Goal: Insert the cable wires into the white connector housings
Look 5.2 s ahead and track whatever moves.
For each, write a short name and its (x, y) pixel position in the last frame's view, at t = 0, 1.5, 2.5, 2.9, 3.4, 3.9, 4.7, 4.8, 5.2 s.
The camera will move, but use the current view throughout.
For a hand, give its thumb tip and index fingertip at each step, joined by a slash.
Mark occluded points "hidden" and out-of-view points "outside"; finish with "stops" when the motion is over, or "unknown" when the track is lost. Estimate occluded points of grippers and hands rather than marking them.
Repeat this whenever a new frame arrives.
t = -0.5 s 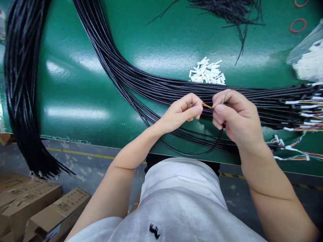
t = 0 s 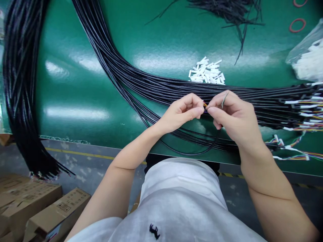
white connector housing: (202, 104) (203, 96) (204, 99) (202, 104) (203, 106) (202, 106) (201, 104) (199, 103) (201, 107)
left hand: (209, 112)/(199, 112) (204, 114)/(201, 112) (206, 109)/(199, 107) (204, 106)/(203, 99) (207, 110)/(204, 102) (207, 113)/(203, 104) (207, 106)/(202, 101) (207, 105)/(202, 101) (209, 107)/(204, 105)

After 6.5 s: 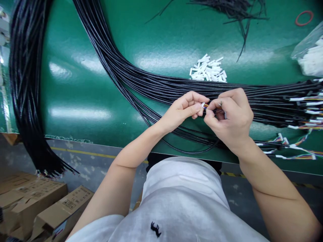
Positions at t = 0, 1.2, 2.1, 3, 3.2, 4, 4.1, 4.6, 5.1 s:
black cable with colored wires: (194, 152) (196, 153) (192, 155) (193, 155) (192, 155) (190, 157) (190, 158) (192, 156) (192, 154)
left hand: (209, 102)/(206, 102) (211, 105)/(206, 107) (212, 107)/(202, 105) (212, 105)/(201, 104) (214, 108)/(202, 106) (213, 107)/(203, 107) (212, 106)/(201, 108) (208, 107)/(203, 107) (205, 106)/(204, 101)
right hand: (211, 108)/(209, 112) (210, 109)/(207, 114) (205, 110)/(207, 108) (209, 102)/(217, 95) (213, 100)/(218, 89) (205, 109)/(207, 108) (205, 109)/(206, 108) (206, 109)/(208, 112) (211, 108)/(209, 113)

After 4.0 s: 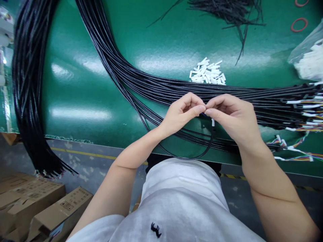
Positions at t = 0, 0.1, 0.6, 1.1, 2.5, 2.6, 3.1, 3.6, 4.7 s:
black cable with colored wires: (190, 158) (189, 158) (192, 157) (192, 156) (192, 154) (191, 154) (191, 155) (191, 154) (214, 154)
white connector housing: hidden hidden hidden (201, 106) (201, 98) (202, 97) (201, 103) (202, 104) outside
left hand: (212, 109)/(202, 108) (211, 108)/(201, 109) (207, 109)/(203, 109) (204, 108)/(204, 103) (208, 117)/(202, 111) (207, 116)/(200, 112) (206, 108)/(203, 100) (207, 109)/(202, 103) (206, 142)/(213, 129)
right hand: (204, 111)/(206, 110) (204, 110)/(206, 110) (206, 110)/(208, 113) (210, 110)/(208, 115) (206, 110)/(199, 111) (206, 109)/(200, 111) (207, 112)/(205, 116) (209, 110)/(206, 114) (278, 127)/(292, 125)

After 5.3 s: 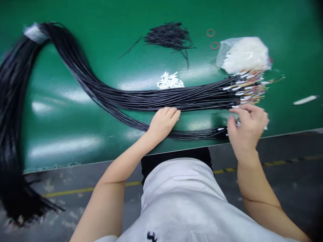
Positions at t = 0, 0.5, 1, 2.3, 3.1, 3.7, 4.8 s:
black cable with colored wires: hidden (189, 113) (174, 113) (174, 116) (160, 143) (162, 140) (163, 140)
left hand: (177, 118)/(179, 115) (174, 112)/(175, 109) (164, 114)/(166, 113) (162, 125)/(165, 129) (172, 98)/(167, 106) (161, 96)/(170, 103) (168, 101)/(162, 96)
right hand: (232, 116)/(230, 111) (207, 120)/(203, 119) (201, 115)/(191, 112) (207, 62)/(203, 71) (167, 106)/(172, 108) (166, 102)/(174, 106) (165, 100)/(172, 104)

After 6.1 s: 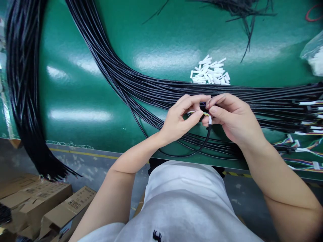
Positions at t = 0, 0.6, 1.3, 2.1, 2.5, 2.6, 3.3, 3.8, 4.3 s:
white connector housing: hidden hidden hidden hidden (193, 75) (193, 75) (193, 77) (203, 110) (206, 113)
left hand: (207, 113)/(210, 101) (200, 101)/(203, 108) (204, 109)/(198, 115) (182, 79)/(187, 78) (189, 77)/(191, 76) (188, 80)/(190, 77) (197, 78)/(194, 76) (209, 110)/(206, 109) (213, 114)/(207, 112)
right hand: (204, 107)/(209, 107) (202, 115)/(208, 112) (204, 112)/(208, 110) (209, 107)/(210, 112) (208, 106)/(207, 110) (208, 107)/(207, 111) (211, 106)/(211, 109) (214, 109)/(212, 118) (213, 112)/(213, 118)

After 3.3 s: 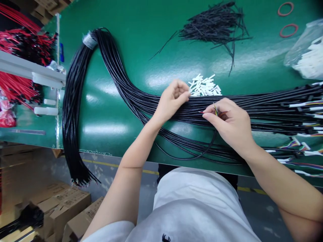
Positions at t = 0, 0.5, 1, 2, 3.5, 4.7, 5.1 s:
white connector housing: (188, 92) (196, 118) (199, 120) (192, 115) (191, 115) (198, 119) (198, 119)
left hand: (191, 93)/(189, 91) (200, 118)/(200, 117) (204, 120)/(201, 119) (192, 115)/(196, 114) (191, 115)/(195, 115) (200, 118)/(201, 116) (202, 120)/(200, 117)
right hand: (204, 114)/(204, 117) (207, 117)/(205, 124) (207, 119)/(206, 124) (206, 106)/(209, 109) (203, 113)/(212, 113) (207, 119)/(207, 123) (206, 118)/(206, 122)

